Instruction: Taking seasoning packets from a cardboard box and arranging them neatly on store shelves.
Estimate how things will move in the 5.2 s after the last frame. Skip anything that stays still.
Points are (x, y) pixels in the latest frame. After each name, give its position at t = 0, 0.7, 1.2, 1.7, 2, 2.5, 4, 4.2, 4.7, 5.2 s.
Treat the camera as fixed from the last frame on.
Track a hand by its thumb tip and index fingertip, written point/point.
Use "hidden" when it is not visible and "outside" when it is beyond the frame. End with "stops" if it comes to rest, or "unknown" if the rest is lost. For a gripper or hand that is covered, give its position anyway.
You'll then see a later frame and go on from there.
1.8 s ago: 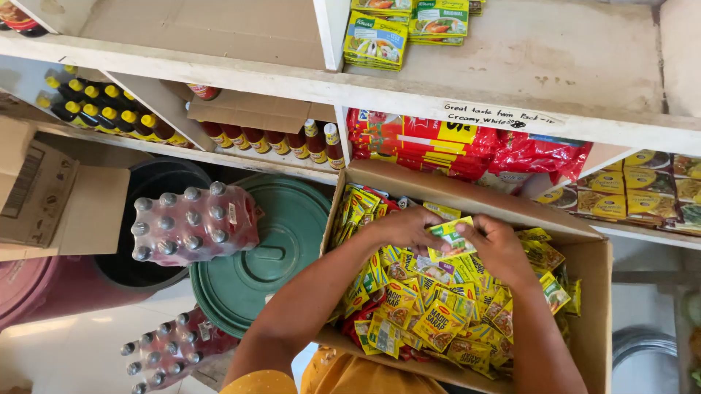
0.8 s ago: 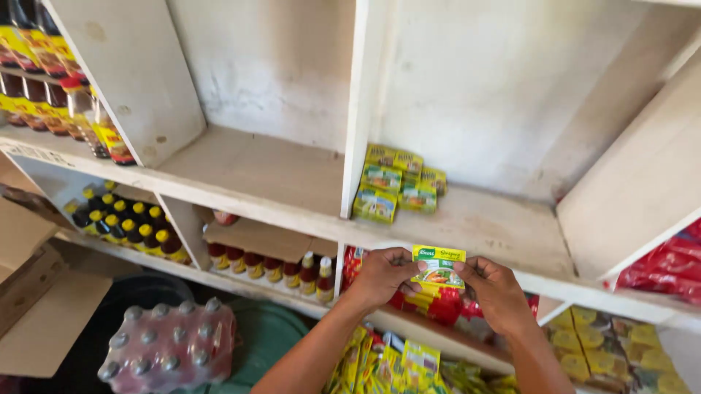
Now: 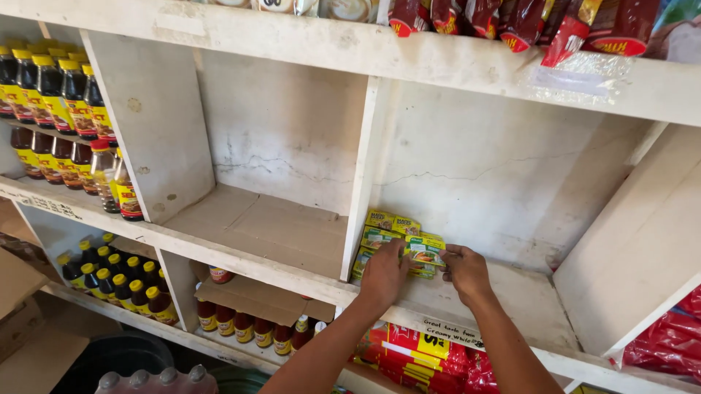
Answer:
left hand: (408, 256)/(403, 245) (401, 255)/(399, 245) (402, 255)/(399, 246) (405, 256)/(401, 245) (438, 334)/(440, 321) outside outside outside outside outside
right hand: (442, 253)/(442, 249) (429, 255)/(439, 254) (429, 256)/(438, 256) (446, 243)/(453, 242) (450, 333)/(445, 318) outside outside outside outside outside

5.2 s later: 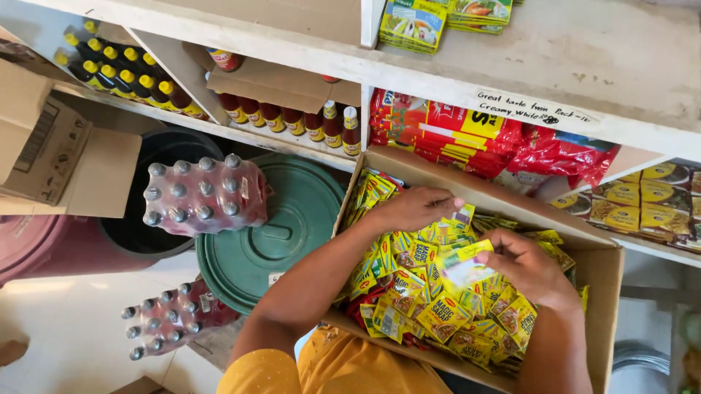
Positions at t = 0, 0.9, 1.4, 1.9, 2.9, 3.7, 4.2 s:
yellow and purple Knorr gabi packet: (467, 266) (475, 190) (486, 72) (470, 70) (455, 62) stops
yellow seasoning packet with white label panel: (459, 216) (448, 225) stops
left hand: (460, 207)/(456, 207) (471, 189)/(477, 172) (478, 62)/(479, 64) (460, 104)/(453, 94) (496, 125)/(460, 80) (494, 116)/(455, 82) (495, 120)/(452, 81)
right hand: (481, 259)/(480, 257) (496, 162)/(489, 165) (509, 52)/(504, 49) (489, 53)/(490, 54) (495, 71)/(478, 57) (487, 75)/(475, 65) (488, 77)/(476, 67)

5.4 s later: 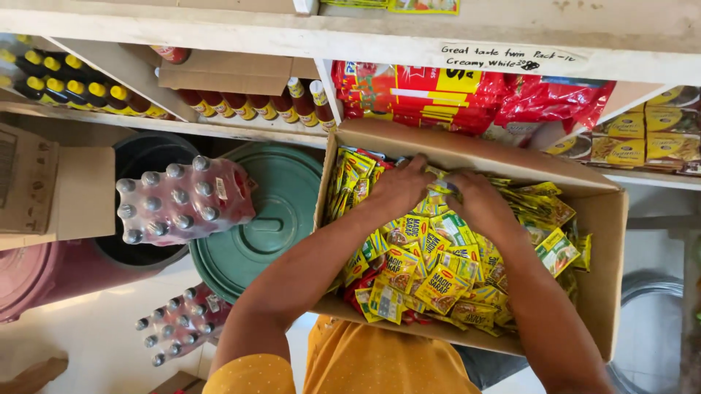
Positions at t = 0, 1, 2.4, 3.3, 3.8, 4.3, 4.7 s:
yellow and purple Knorr gabi packet: hidden hidden (440, 209) (457, 212) (448, 208) (455, 214) (450, 192)
left hand: (419, 190)/(428, 179) (427, 203)/(426, 194) (426, 210)/(421, 202) (445, 208)/(437, 209) (439, 214)/(435, 206) (446, 211)/(443, 208) (436, 188)/(426, 195)
right hand: (447, 200)/(448, 179) (491, 180)/(483, 185) (489, 181)/(465, 185) (482, 196)/(473, 200) (481, 190)/(471, 190) (461, 216)/(464, 217) (470, 197)/(472, 202)

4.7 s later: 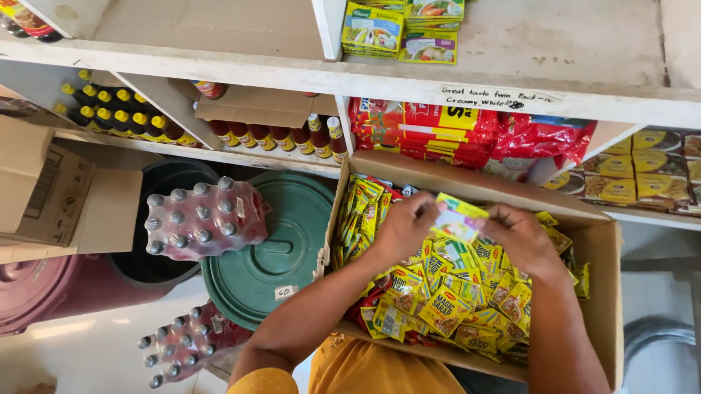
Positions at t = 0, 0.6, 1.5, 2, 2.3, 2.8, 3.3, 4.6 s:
yellow and purple Knorr gabi packet: (459, 218) (447, 188) (431, 56) (426, 58) (423, 55) (420, 55) (421, 53) (438, 45)
left hand: (446, 212)/(436, 219) (424, 188)/(421, 185) (397, 62)/(403, 55) (407, 79)/(404, 72) (428, 94)/(423, 74) (435, 109)/(417, 80) (440, 111)/(419, 83) (421, 251)/(421, 238)
right hand: (478, 225)/(480, 230) (473, 190)/(467, 193) (463, 56)/(465, 50) (461, 61)/(458, 60) (456, 60)/(459, 62) (456, 60)/(451, 59) (459, 57)/(454, 57) (433, 253)/(446, 250)

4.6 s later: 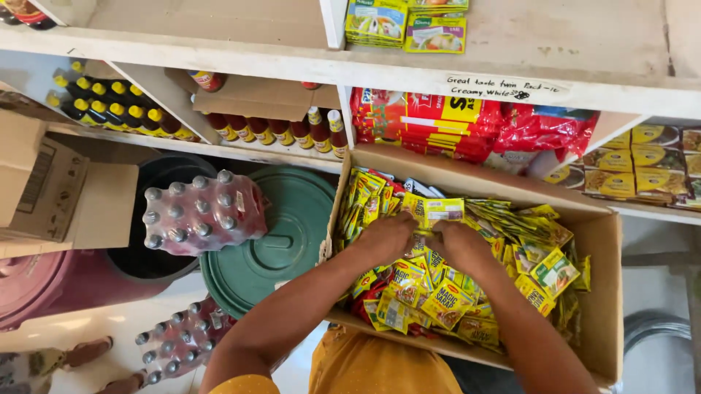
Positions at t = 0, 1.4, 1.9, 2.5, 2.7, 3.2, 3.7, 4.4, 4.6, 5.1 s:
yellow Maggi Magic Sarap sachet: (425, 235) (414, 217) (415, 183) (442, 19) outside outside outside stops
left hand: (413, 240)/(413, 227) (414, 224)/(409, 233) (413, 200)/(413, 193) (432, 58)/(429, 44) outside outside outside outside outside outside
right hand: (425, 242)/(438, 239) (433, 226)/(432, 228) (446, 195)/(443, 196) (494, 55)/(487, 61) outside/(490, 10) outside outside outside stops

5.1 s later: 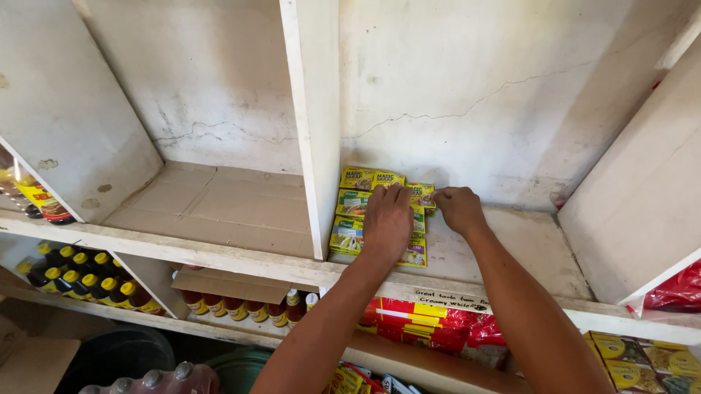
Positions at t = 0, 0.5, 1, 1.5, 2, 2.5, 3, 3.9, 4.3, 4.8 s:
left hand: (409, 206)/(409, 194) (413, 207)/(410, 192) (437, 281)/(437, 261) outside outside outside outside outside outside outside
right hand: (435, 196)/(434, 197) (439, 192)/(438, 194) (443, 261)/(438, 252) outside outside outside outside outside outside outside

